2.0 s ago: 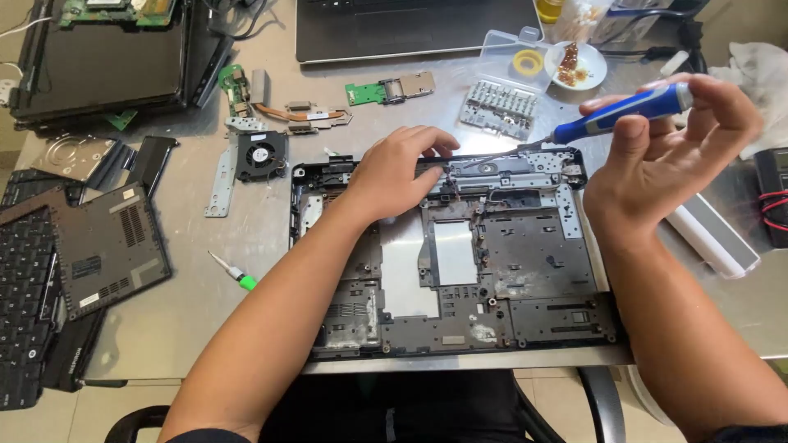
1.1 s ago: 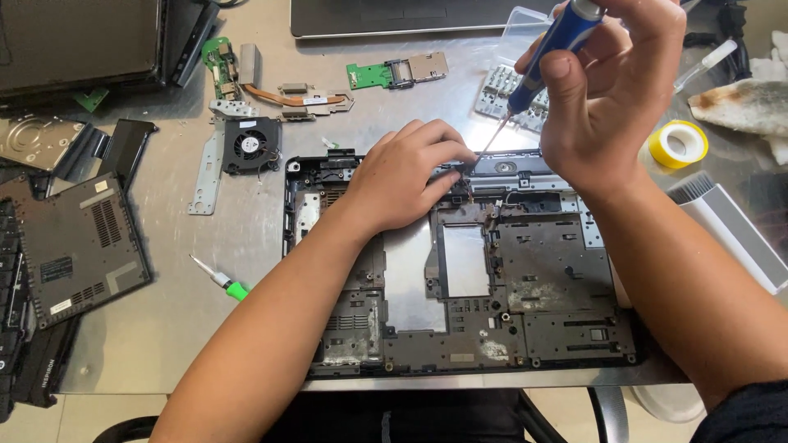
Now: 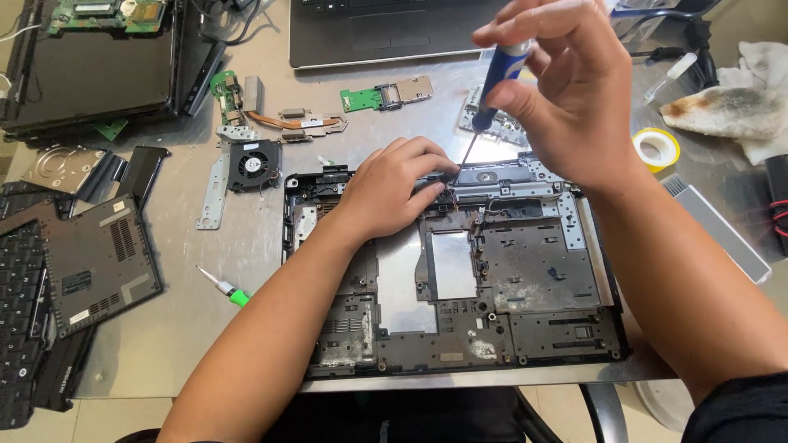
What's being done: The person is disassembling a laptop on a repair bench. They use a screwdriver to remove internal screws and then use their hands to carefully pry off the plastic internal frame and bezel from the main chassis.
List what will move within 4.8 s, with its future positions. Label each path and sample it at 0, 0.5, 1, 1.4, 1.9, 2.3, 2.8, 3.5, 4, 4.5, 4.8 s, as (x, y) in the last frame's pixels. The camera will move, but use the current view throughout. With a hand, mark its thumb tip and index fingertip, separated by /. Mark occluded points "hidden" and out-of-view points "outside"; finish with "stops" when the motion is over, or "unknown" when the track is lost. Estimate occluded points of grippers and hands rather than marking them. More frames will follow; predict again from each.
right hand: (498, 104)/(510, 39) (512, 53)/(514, 15) (493, 87)/(520, 32) (484, 65)/(511, 38) (523, 56)/(498, 14) (504, 83)/(502, 33) (511, 58)/(525, 17) (539, 48)/(518, 4) (515, 43)/(514, 10) (518, 61)/(504, 9) (524, 42)/outside

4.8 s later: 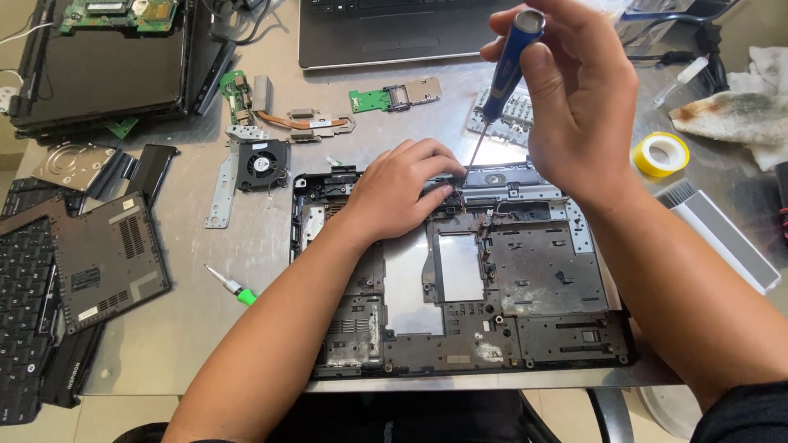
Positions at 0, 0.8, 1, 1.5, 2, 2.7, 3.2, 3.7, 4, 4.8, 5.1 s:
blue-handled screwdriver: (501, 94) (500, 94) (500, 93) (497, 104) (504, 100) (520, 89) (529, 98) (508, 110) (513, 111) (513, 99) (510, 89)
left hand: (449, 190)/(461, 178) (449, 189)/(461, 178) (449, 190)/(461, 179) (449, 190)/(462, 178) (454, 185)/(461, 182) (467, 180)/(457, 170) (464, 179)/(453, 166) (457, 182)/(464, 178) (464, 181)/(457, 175) (454, 184)/(460, 177) (459, 187)/(460, 179)
right hand: (534, 45)/(526, 0) (530, 45)/(525, 7) (535, 45)/(528, 9) (505, 83)/(517, 34) (535, 49)/outside (534, 69)/(537, 16) (543, 70)/(544, 32) (503, 73)/(508, 46) (514, 73)/(515, 32) (538, 55)/(515, 28) (537, 59)/(502, 16)

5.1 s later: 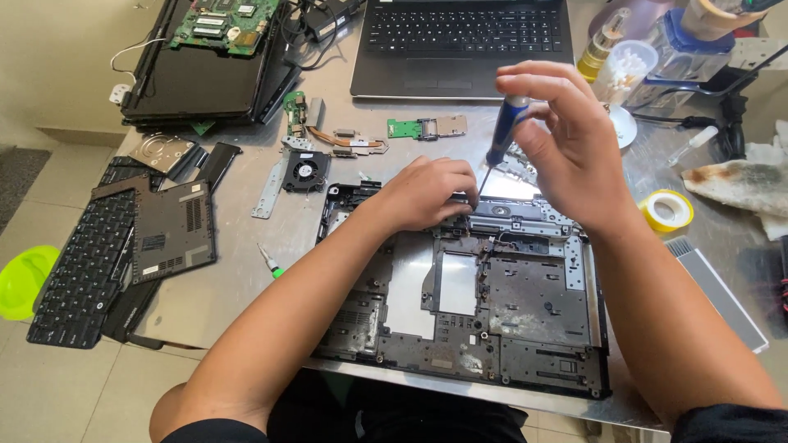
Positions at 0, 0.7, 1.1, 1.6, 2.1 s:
blue-handled screwdriver: (500, 140) (511, 139) (508, 142) (529, 133) (549, 132)
right hand: (519, 121)/(501, 85) (511, 114)/(520, 80) (519, 106)/(526, 76) (545, 94)/(555, 63) (559, 88)/(570, 62)

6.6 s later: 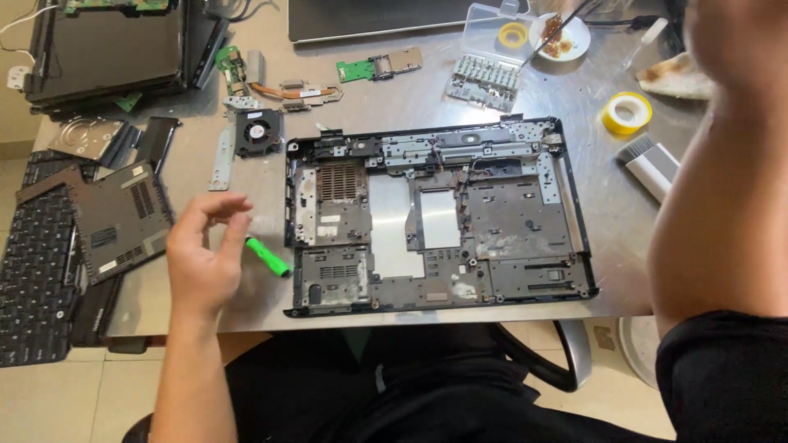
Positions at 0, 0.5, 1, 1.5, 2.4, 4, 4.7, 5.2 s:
blue-handled screwdriver: hidden (632, 176) (615, 189) (607, 206) (583, 252) stops
black laptop bottom chassis: (436, 219) (436, 219) (436, 219) (436, 219) (409, 242) (336, 394) outside outside
left hand: (249, 212)/(248, 197) (287, 282)/(286, 237) (262, 262)/(265, 240) (272, 281)/(266, 227) (273, 267)/(267, 217) (147, 422)/(189, 353) outside outside
right hand: (751, 40)/(736, 32) (662, 211)/(679, 218) (631, 219)/(635, 228) unknown

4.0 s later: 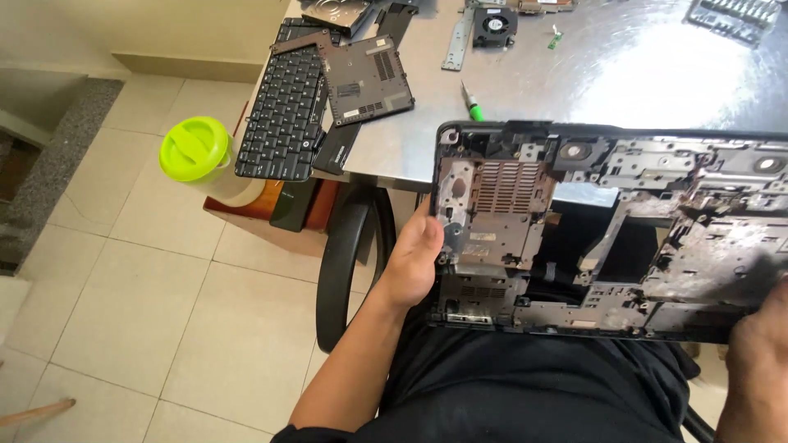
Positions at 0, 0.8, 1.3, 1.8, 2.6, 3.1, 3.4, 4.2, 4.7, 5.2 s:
black laptop bottom chassis: (628, 234) (703, 307) (714, 324) (705, 300) (690, 278) (756, 269) (772, 289) (770, 271) (781, 274) (772, 284)
left hand: (435, 222)/(460, 182) (543, 236)/(513, 217) (529, 259)/(525, 245) (531, 282)/(528, 253) (571, 289)/(555, 259) (599, 311)/(580, 269) (621, 328)/(612, 306) (639, 313)/(634, 286) (660, 296)/(660, 273) (634, 300)/(624, 271)

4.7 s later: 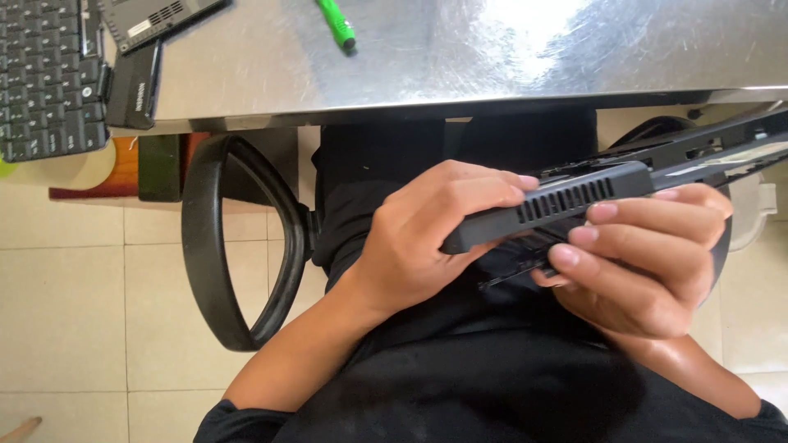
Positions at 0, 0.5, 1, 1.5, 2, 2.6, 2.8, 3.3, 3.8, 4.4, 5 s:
black laptop bottom chassis: (659, 169) (671, 171) (636, 222) (615, 240) (552, 238) (515, 213) (548, 198) (547, 191) (551, 173) (553, 181) (552, 187)
left hand: (521, 227)/(518, 198) (500, 232)/(478, 201) (436, 282)/(419, 241) (319, 286)/(358, 245) (272, 283)/(294, 236) (300, 226)/(298, 184) (381, 209)/(321, 150) (373, 188)/(342, 160) (403, 152)/(379, 125) (389, 158)/(374, 154) (390, 163)/(376, 167)
right hand: (558, 276)/(561, 258) (608, 270)/(685, 230) outside outside outside outside outside (776, 161)/outside (787, 114)/(771, 119) outside/(773, 149) outside/(787, 151)

